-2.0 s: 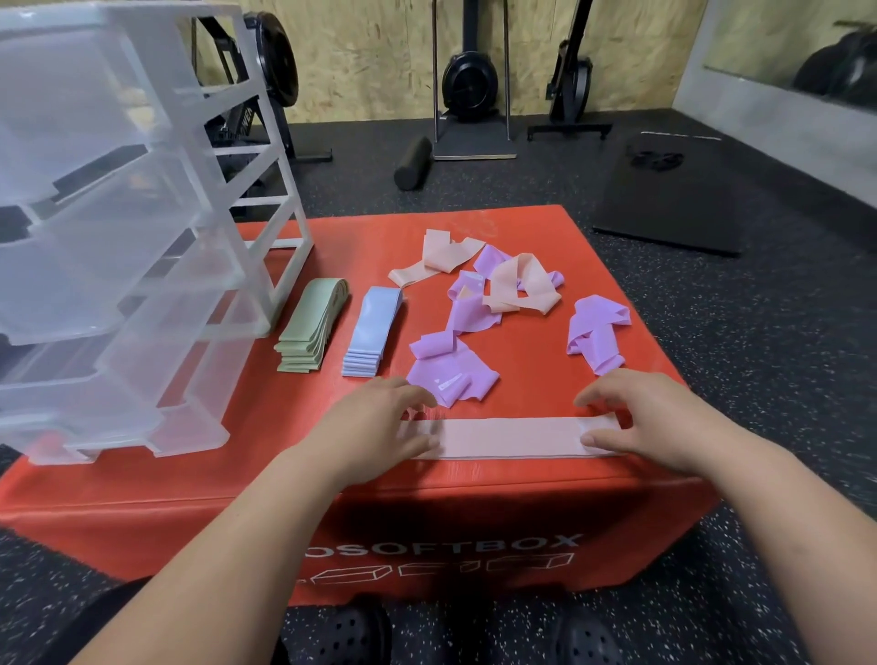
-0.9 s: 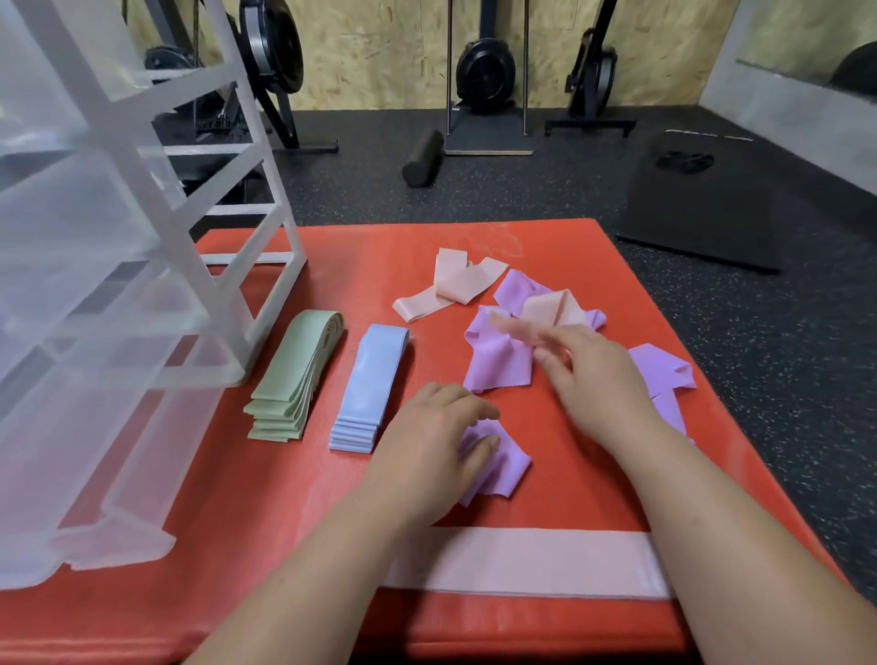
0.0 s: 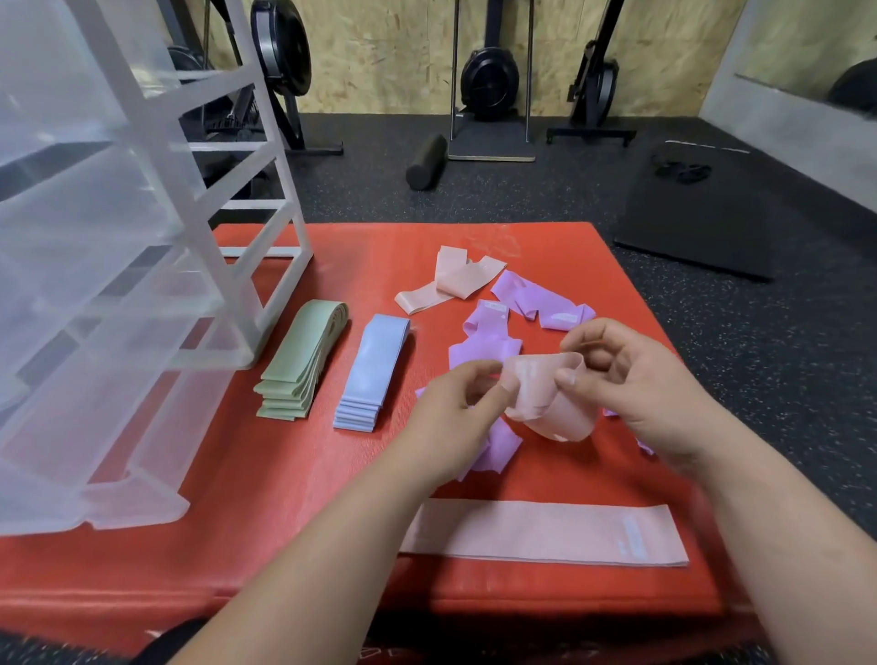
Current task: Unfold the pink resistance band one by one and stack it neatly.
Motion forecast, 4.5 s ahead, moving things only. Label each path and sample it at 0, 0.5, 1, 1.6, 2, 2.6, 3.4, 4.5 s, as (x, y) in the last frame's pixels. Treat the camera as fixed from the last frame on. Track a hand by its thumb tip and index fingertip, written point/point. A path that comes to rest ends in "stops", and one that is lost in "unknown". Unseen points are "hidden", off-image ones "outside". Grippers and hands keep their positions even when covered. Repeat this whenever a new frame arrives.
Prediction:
pink resistance band: (551, 395) (539, 420) (543, 350) (607, 360) (585, 404) (563, 397) (521, 508) (522, 513)
left hand: (511, 381)/(508, 365) (507, 377)/(507, 350) (543, 389)/(550, 372) (503, 389)/(499, 390) (505, 426)/(494, 415) (437, 378)/(437, 392) (384, 482)/(381, 473) (400, 551)/(420, 477)
right hand: (562, 377)/(563, 356) (552, 405)/(536, 352) (556, 319)/(554, 307) (691, 324)/(694, 315) (675, 366)/(678, 366) (688, 402)/(681, 403) (672, 521)/(668, 483) (662, 579)/(640, 509)

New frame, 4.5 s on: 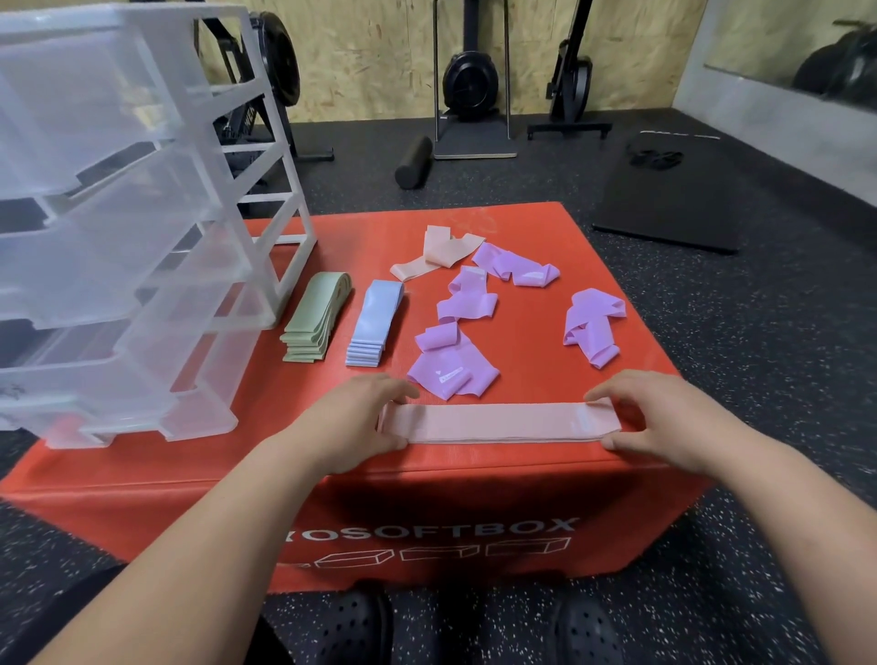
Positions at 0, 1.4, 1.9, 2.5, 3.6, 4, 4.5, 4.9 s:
pink resistance band: (454, 250) (454, 250) (459, 241) (514, 327) (500, 312) (486, 318) (475, 318) (488, 332)
left hand: (404, 441)/(417, 389) (427, 318)/(420, 295) (428, 304)/(425, 284) (451, 323)/(450, 308) (471, 290)/(458, 280) (451, 297)/(459, 294) (410, 275)/(414, 274) (379, 301)/(382, 302)
right hand: (602, 447)/(586, 401) (435, 284)/(439, 261) (466, 230)/(461, 229) (557, 357)/(517, 344) (495, 293)/(495, 284) (492, 333)/(485, 302) (513, 348)/(505, 314) (558, 346)/(551, 337)

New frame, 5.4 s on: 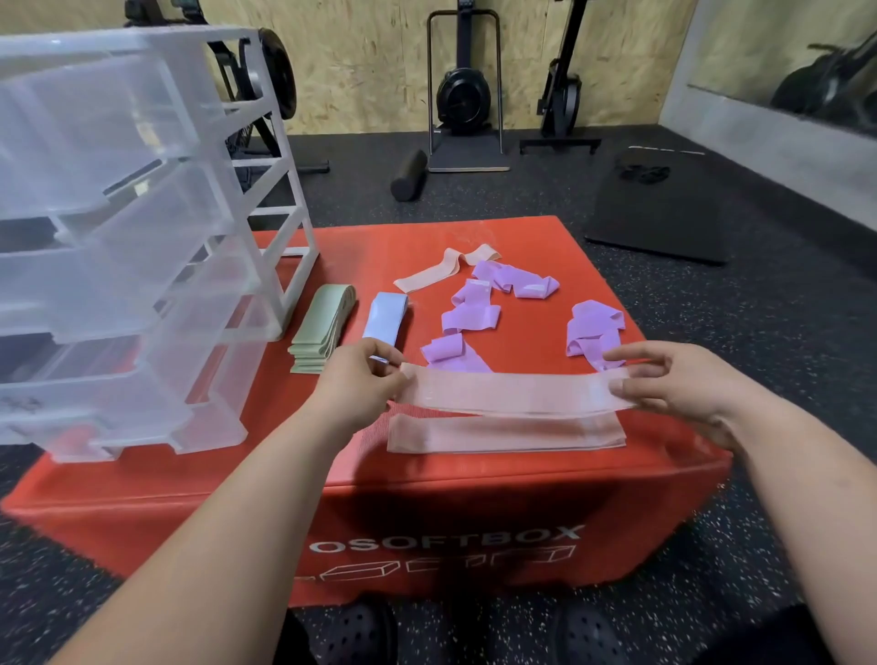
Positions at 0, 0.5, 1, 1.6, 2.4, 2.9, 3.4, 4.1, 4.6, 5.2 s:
pink resistance band: (510, 392) (502, 422) (497, 420) (503, 429) (514, 430) (507, 429) (505, 437) stops
pink resistance band: (447, 266) (447, 266) (447, 266) (447, 266) (447, 266) (447, 266) (447, 266) (447, 266) (436, 269) (469, 290)
left hand: (404, 371)/(400, 368) (389, 394)/(390, 389) (384, 390)/(387, 386) (391, 411)/(398, 406) (422, 458)/(431, 408) (417, 456)/(425, 400) (438, 417)/(429, 373) (425, 337)/(411, 310) (422, 317)/(413, 296) (477, 310)/(461, 272)
right hand: (614, 395)/(605, 363) (599, 406)/(600, 397) (595, 410)/(598, 420) (601, 411)/(612, 400) (610, 457)/(590, 407) (602, 458)/(581, 412) (558, 417)/(551, 380) (445, 299)/(453, 272) (443, 271)/(447, 251) (478, 269)/(478, 254)

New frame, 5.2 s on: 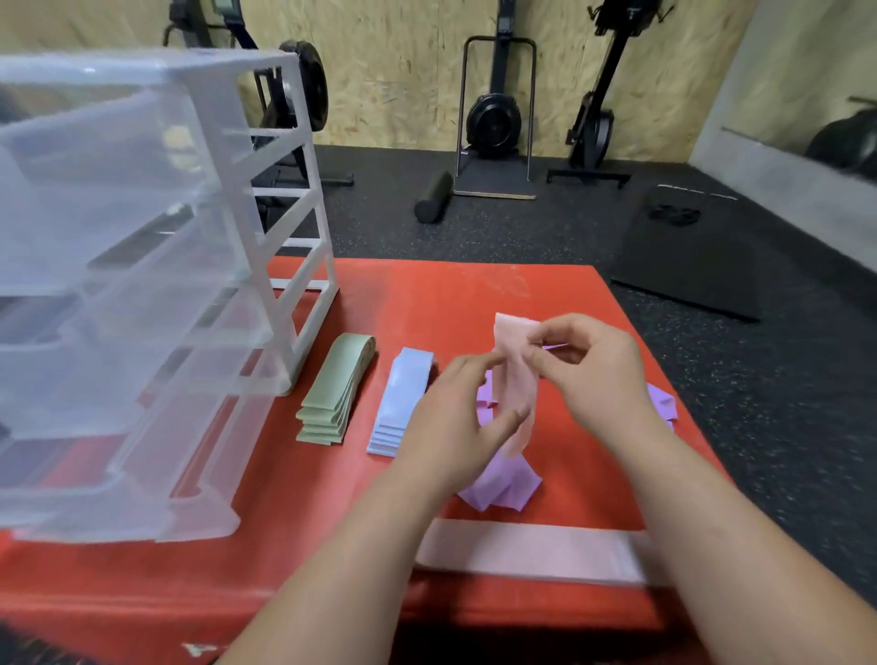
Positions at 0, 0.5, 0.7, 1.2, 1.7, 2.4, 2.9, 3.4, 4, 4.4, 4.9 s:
pink resistance band: (517, 381) (520, 429) (509, 427) (518, 431) (544, 444) (517, 443) (506, 400) (532, 465) (550, 517) (545, 548) (542, 550)
left hand: (525, 408)/(508, 357) (504, 410)/(511, 419) (494, 411)/(501, 419) (511, 399)/(484, 434) (546, 409)/(539, 377) (531, 392)/(526, 398) (441, 339)/(440, 346) (396, 406)/(398, 411) (414, 498)/(403, 509) (415, 511)/(411, 503) (416, 518)/(410, 500)
right hand: (529, 357)/(531, 342) (545, 466)/(543, 414) (548, 472)/(540, 418) (577, 405)/(569, 408) (579, 393)/(569, 399) (531, 436)/(531, 415) (556, 448)/(560, 448) (632, 491)/(629, 488) (677, 529)/(681, 506) (666, 544)/(678, 524) (652, 557)/(663, 528)

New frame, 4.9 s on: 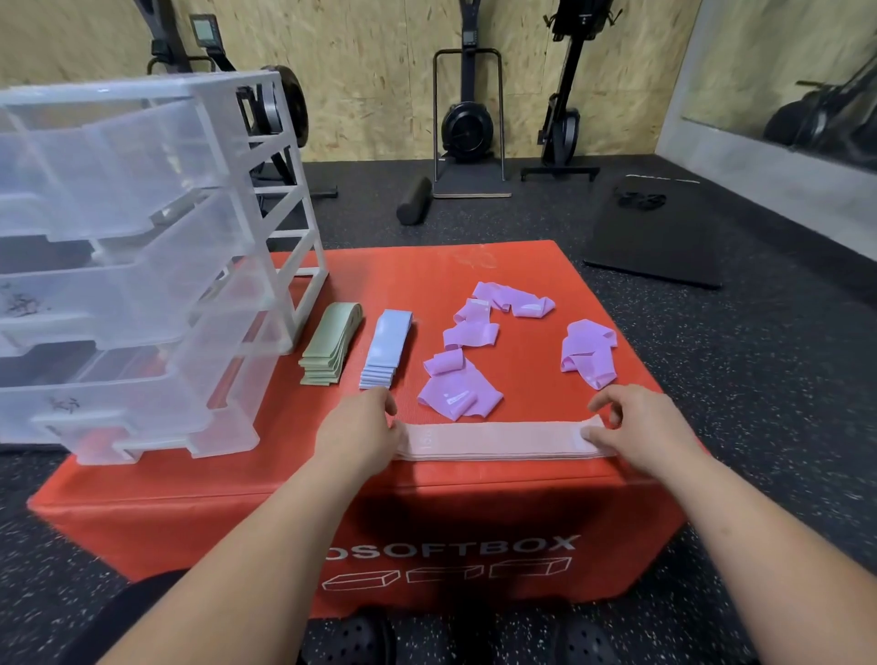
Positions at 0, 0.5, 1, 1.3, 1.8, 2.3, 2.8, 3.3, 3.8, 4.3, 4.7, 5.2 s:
stack of pink resistance bands: (500, 444) (508, 441) (510, 441) (509, 441) (509, 439) (509, 441) (511, 438) (478, 432) (437, 430) (428, 439) (431, 440) (400, 397)
left hand: (399, 421)/(393, 410) (424, 459)/(430, 417) (422, 460)/(430, 414) (434, 462)/(436, 412) (480, 458)/(492, 422) (476, 452)/(491, 434) (509, 421)/(509, 407) (488, 404)/(475, 390) (392, 407)/(391, 394) (373, 431)/(369, 409) (364, 439)/(394, 413) (379, 405)/(388, 390)
right hand: (585, 435)/(592, 414) (587, 462)/(573, 425) (592, 463)/(576, 425) (582, 448)/(572, 408) (593, 434)/(605, 422) (596, 441)/(615, 454) (577, 407)/(580, 381) (478, 438)/(486, 385) (472, 454)/(462, 395) (452, 453)/(447, 418) (458, 440)/(481, 446) (410, 387)/(399, 368)

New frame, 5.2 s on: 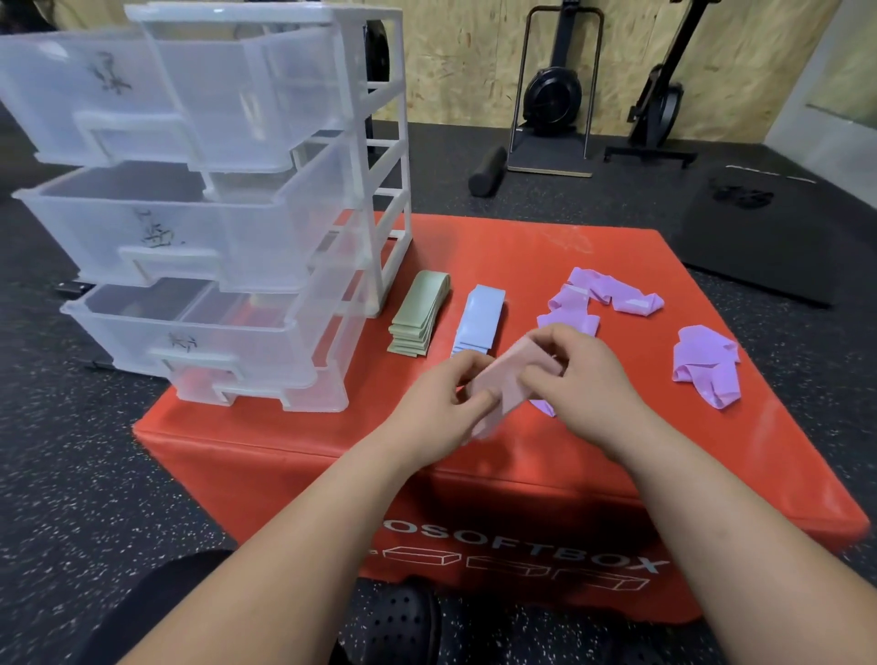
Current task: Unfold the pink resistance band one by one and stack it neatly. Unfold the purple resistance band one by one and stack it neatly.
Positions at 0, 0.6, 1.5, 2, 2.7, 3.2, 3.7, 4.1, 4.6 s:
stack of pink resistance bands: (507, 384) (406, 403) (418, 388) (390, 416) stops
purple resistance band: (544, 403) (544, 403) (544, 403) (544, 403) (578, 383) (591, 393) (616, 394) (666, 392) (697, 388)
left hand: (489, 391)/(501, 376) (395, 393)/(388, 371) (426, 394)/(417, 367) (540, 399)/(533, 363) (591, 374)/(580, 382) (582, 374)/(596, 369) (555, 367)/(567, 346) (648, 359)/(646, 329) (703, 369)/(699, 364)
right hand: (530, 378)/(518, 354) (416, 374)/(420, 346) (463, 402)/(457, 379) (601, 426)/(597, 394) (603, 384)/(595, 375) (612, 379)/(610, 380) (680, 426)/(666, 400) (701, 380)/(698, 338) (739, 365)/(744, 328)

